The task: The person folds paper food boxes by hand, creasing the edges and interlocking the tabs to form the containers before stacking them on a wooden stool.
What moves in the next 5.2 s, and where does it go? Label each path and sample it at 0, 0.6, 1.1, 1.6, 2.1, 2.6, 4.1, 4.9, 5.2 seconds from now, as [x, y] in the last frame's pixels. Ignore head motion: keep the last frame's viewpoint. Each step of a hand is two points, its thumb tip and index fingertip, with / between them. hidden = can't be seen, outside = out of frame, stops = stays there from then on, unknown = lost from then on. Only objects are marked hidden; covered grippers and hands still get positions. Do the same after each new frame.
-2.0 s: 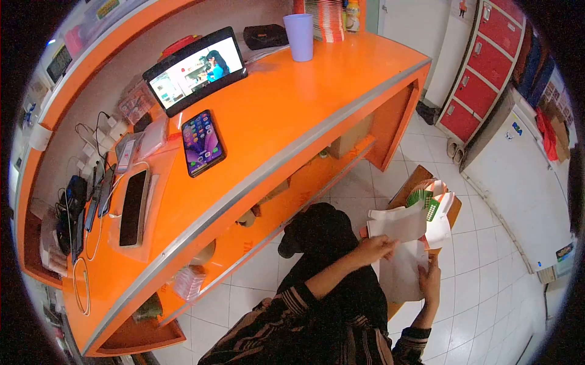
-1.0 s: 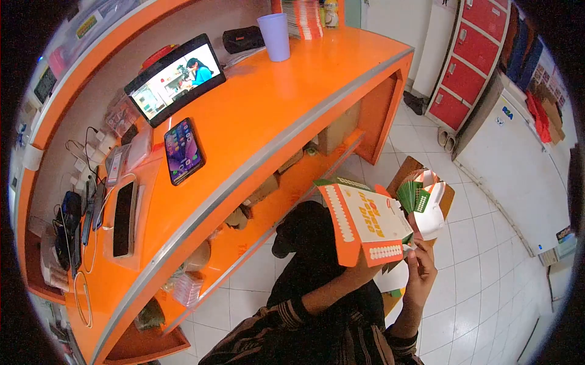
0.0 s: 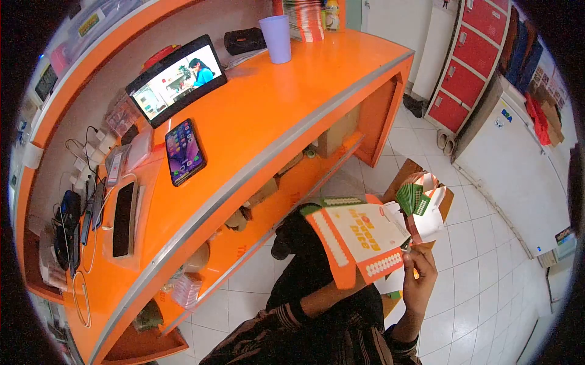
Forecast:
printed paper food box: [364, 239] [365, 238] [366, 240] [366, 253] [365, 240] [368, 225] [430, 264] [432, 256] [428, 259]
left hand: [387, 259]/[384, 244] [385, 260]/[383, 245] [384, 263]/[382, 248] [387, 264]/[385, 250] [392, 268]/[390, 254] [393, 259]/[391, 247] [393, 258]/[399, 244] [392, 257]/[394, 250] [390, 255]/[391, 245]

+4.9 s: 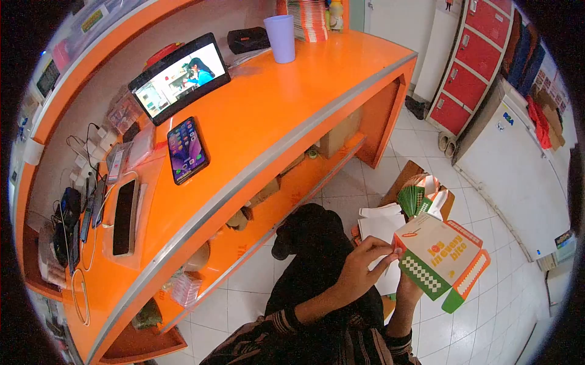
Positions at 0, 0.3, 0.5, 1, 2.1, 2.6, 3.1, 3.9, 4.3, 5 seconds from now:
printed paper food box: [433, 257] [430, 261] [426, 237] [432, 251] [378, 266] [396, 229] [392, 252] [392, 257] [402, 232] [382, 258]
left hand: [393, 259]/[395, 251] [392, 256]/[393, 247] [395, 263]/[393, 254] [397, 264]/[395, 254] [360, 256]/[388, 227] [379, 244]/[383, 220] [375, 242]/[377, 228] [383, 245]/[386, 236] [387, 246]/[390, 236] [384, 242]/[378, 227]
right hand: [398, 258]/[409, 253] [400, 257]/[412, 252] [404, 257]/[414, 251] [402, 262]/[414, 253] [399, 239]/[399, 229] [383, 244]/[387, 241] [385, 249]/[390, 240] [394, 248]/[399, 243] [398, 249]/[397, 236] [402, 249]/[409, 225]

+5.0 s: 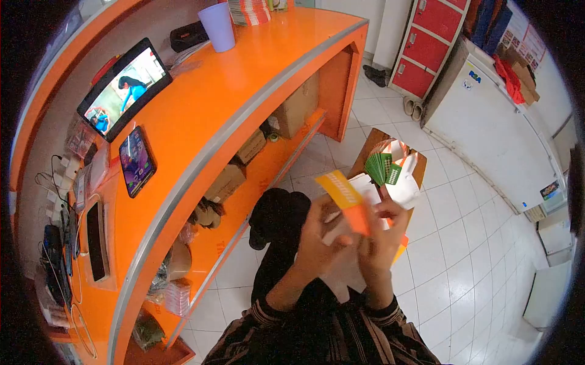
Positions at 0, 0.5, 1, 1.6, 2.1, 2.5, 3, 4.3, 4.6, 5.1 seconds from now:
printed paper food box: [347, 237] [318, 224] [334, 207] [314, 224] [315, 230] [314, 227] [313, 220] [348, 252] [344, 251] [339, 258]
left hand: [344, 220]/[336, 204] [338, 220]/[340, 212] [331, 219]/[327, 211] [339, 226]/[339, 214] [354, 241]/[353, 223] [355, 240]/[352, 224] [356, 239]/[352, 221] [347, 232]/[339, 219] [341, 220]/[333, 203] [330, 244]/[341, 230]
right hand: [371, 224]/[372, 197] [361, 227]/[363, 223] [348, 234]/[361, 206] [370, 222]/[366, 208] [373, 231]/[366, 222] [367, 234]/[361, 227] [367, 238]/[367, 227] [358, 226]/[356, 219] [363, 230]/[362, 223] [357, 232]/[357, 230]

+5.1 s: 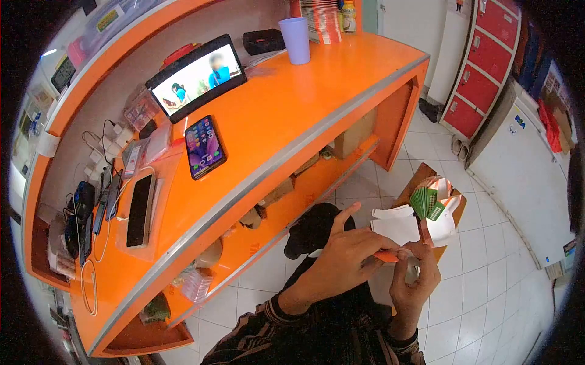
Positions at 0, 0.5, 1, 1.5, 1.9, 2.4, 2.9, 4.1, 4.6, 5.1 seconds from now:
printed paper food box: [384, 272] [383, 276] [383, 274] [385, 271] [392, 263] [394, 242] [390, 223] [394, 254] [394, 264] [408, 236]
left hand: [379, 258]/[393, 247] [380, 260]/[389, 253] [379, 260]/[390, 252] [383, 259]/[396, 252] [386, 249]/[385, 229] [396, 240]/[394, 226] [397, 240]/[397, 223] [402, 240]/[399, 223] [371, 201]/[364, 185] [395, 237]/[401, 227]
right hand: [403, 252]/[404, 250] [400, 259]/[405, 254] [399, 261]/[404, 257] [401, 260]/[406, 259] [422, 248]/[425, 245] [415, 247]/[420, 243] [402, 249]/[409, 238] [411, 248]/[413, 240] [417, 260]/[419, 262] [436, 224]/[431, 216]

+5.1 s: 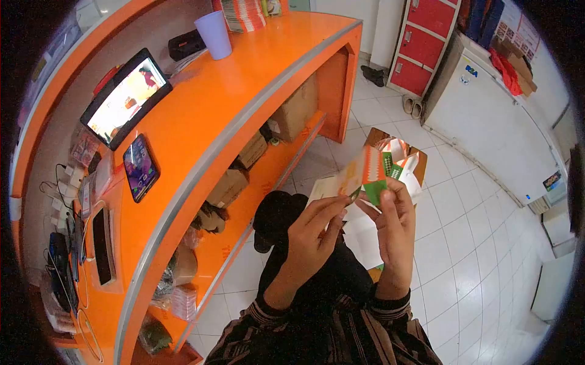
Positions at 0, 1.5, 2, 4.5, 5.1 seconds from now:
printed paper food box: [356, 210] [332, 226] [376, 197] [389, 171] [389, 171]
printed paper food box: [366, 246] [366, 246] [366, 246] [360, 222] [332, 208]
left hand: [342, 214]/[346, 202] [335, 210]/[330, 210] [349, 168]/[348, 173] [195, 361]/[198, 327] [369, 212]/[365, 208]
right hand: [386, 191]/[379, 183] [337, 216]/[339, 209] [392, 219]/[397, 215] [385, 233]/[393, 224] [386, 235]/[377, 223]

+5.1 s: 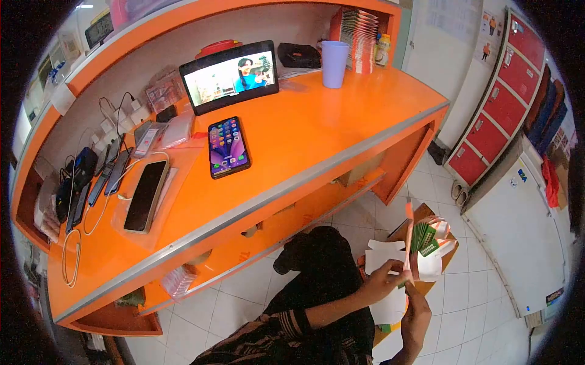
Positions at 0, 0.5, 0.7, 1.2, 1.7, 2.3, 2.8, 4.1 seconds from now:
printed paper food box: [409, 260] [387, 288] [389, 266] [393, 259] [390, 267] [423, 253] [428, 287] [432, 283]
left hand: [407, 274]/[403, 270] [404, 297]/[409, 286] [402, 300]/[406, 286] [398, 286]/[397, 269] [396, 290]/[393, 269] [387, 279]/[400, 263] [389, 279]/[396, 263] [387, 284]/[391, 272]
right hand: [413, 298]/[410, 286] [418, 283]/[417, 280] [418, 287]/[414, 287] [413, 288]/[412, 285] [418, 276]/[422, 271] [408, 273]/[417, 263] [393, 283]/[405, 275] [398, 290]/[401, 286]

